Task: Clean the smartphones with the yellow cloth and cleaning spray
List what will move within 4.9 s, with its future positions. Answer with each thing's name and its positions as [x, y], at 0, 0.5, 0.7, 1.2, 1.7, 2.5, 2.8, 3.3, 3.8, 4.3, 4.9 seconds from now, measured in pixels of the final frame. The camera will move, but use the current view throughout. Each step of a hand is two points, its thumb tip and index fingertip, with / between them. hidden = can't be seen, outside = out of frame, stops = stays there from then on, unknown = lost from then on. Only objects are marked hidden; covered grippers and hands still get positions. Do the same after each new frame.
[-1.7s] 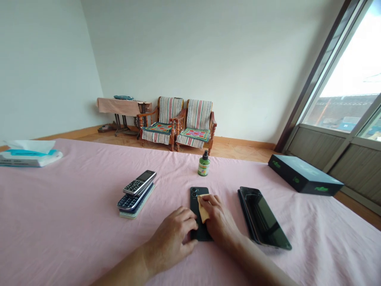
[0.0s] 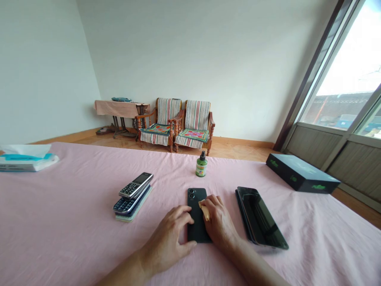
yellow cloth: [205, 211] [203, 222] [202, 206] [198, 205] [196, 202] [196, 195] [195, 195] [196, 199] [197, 204] [194, 203] [202, 251]
left hand: [191, 245]/[196, 228] [193, 250]/[200, 229] [192, 250]/[198, 231] [194, 252]/[198, 230] [195, 251]/[199, 230] [195, 250]/[199, 228] [195, 250]/[199, 228] [195, 251]/[199, 229] [194, 251]/[199, 229] [193, 249]/[196, 224] [188, 244]/[192, 211]
right hand: [209, 212]/[198, 206] [206, 220]/[197, 219] [207, 210]/[196, 205] [203, 206]/[194, 203] [199, 201]/[190, 198] [199, 195]/[190, 192] [198, 194]/[189, 194] [197, 198]/[189, 197] [196, 201]/[191, 204] [197, 204]/[187, 195] [209, 268]/[187, 231]

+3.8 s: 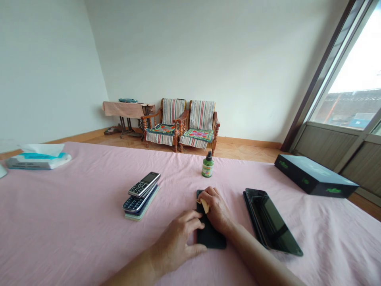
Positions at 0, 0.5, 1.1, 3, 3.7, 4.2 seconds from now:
yellow cloth: [204, 205] [202, 204] [211, 253] hidden [224, 225] [221, 218]
left hand: [203, 253]/[207, 230] [202, 250]/[205, 226] [196, 245]/[200, 212] [208, 250]/[208, 215] [200, 244]/[208, 218] [201, 248]/[210, 230]
right hand: [203, 202]/[199, 204] [205, 205]/[194, 196] [218, 271]/[196, 232] unknown

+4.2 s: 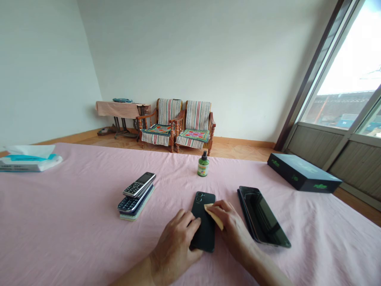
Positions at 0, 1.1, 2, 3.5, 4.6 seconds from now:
dark smartphone with dual rear cameras: [204, 221] [229, 212] [261, 214] stops
yellow cloth: [215, 215] hidden [273, 204] [242, 206] [221, 218]
black and silver keypad phone: [140, 184] [140, 184] [140, 184] [145, 184] [198, 212]
left hand: [196, 245]/[205, 227] [224, 217]/[218, 223] [258, 216]/[248, 217] [157, 183]/[153, 166] [200, 224]/[202, 202]

